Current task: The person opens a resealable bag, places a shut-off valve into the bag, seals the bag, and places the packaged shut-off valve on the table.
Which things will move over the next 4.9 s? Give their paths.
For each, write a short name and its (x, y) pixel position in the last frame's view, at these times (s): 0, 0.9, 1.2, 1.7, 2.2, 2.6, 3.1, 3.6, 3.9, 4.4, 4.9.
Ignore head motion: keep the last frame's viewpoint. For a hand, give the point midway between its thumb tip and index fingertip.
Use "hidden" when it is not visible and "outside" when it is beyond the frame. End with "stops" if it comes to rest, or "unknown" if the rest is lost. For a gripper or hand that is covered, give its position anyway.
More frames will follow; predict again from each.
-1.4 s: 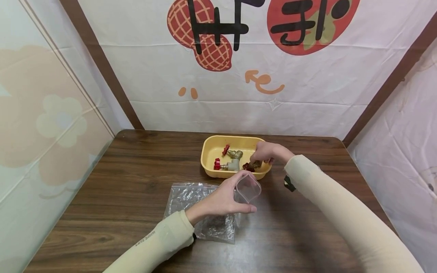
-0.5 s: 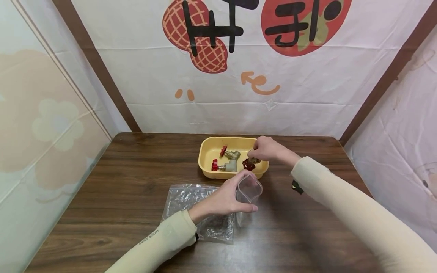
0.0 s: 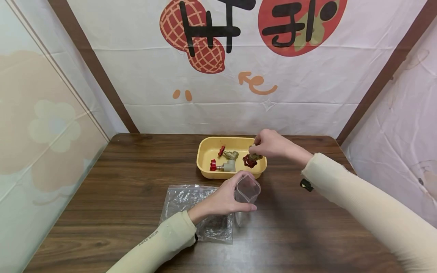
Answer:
brass shut-off valve with dark red handwheel: (252, 158) (255, 160) (258, 166) (257, 176) (253, 183) (252, 186) (252, 188) (253, 189) (251, 190) (248, 192) hidden
left hand: (246, 194) (248, 191) (250, 185) stops
right hand: (247, 151) (248, 156) (249, 161) (249, 170) (246, 177) (244, 181) (245, 181) (247, 182) (246, 183) stops

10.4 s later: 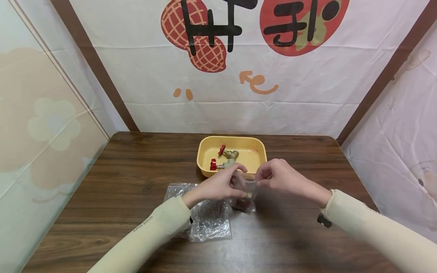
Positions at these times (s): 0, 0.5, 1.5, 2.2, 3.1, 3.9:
right hand: (248, 183) (251, 185) (255, 183) (254, 180) (235, 179) (239, 179)

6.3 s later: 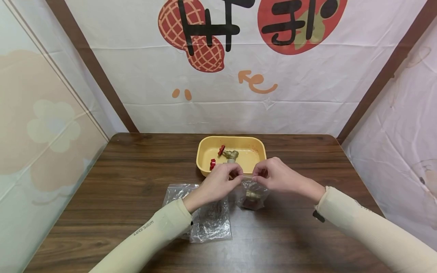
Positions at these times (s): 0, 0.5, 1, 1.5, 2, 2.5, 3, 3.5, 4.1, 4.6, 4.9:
right hand: (245, 180) (249, 180) (250, 180) (253, 181) (255, 181) (258, 181) (260, 181) (249, 179) stops

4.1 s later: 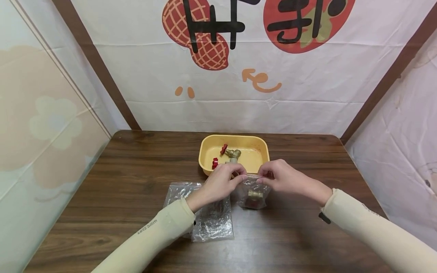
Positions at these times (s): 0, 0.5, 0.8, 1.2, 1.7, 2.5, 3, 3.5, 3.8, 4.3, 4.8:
brass shut-off valve with dark red handwheel: (254, 198) (254, 198) (256, 198) (257, 195) (263, 190) (271, 187) (277, 181) (284, 173) (290, 169) (299, 165) (301, 165)
clear resealable plastic bag: (254, 192) (255, 192) (257, 193) (259, 190) (265, 187) (274, 183) (280, 175) (288, 168) (294, 164) (303, 161) (305, 160)
left hand: (238, 178) (239, 172) (232, 172) (230, 174) (230, 174) (230, 174) (230, 175) (229, 174) (228, 174) (227, 173) (225, 172)
right hand: (249, 182) (248, 181) (250, 179) (254, 178) (260, 175) (268, 172) (274, 167) (283, 161) (289, 157) (299, 152) (302, 151)

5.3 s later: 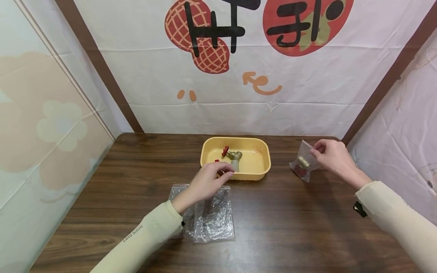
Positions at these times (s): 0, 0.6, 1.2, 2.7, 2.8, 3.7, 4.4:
clear resealable plastic bag: (214, 214) (214, 214) (214, 214) (216, 214) (216, 214) (223, 216) (231, 216)
left hand: (225, 173) (218, 174) (204, 181) (190, 195) (190, 195) (201, 195) (211, 192)
right hand: (302, 151) (284, 149) (253, 168) unknown

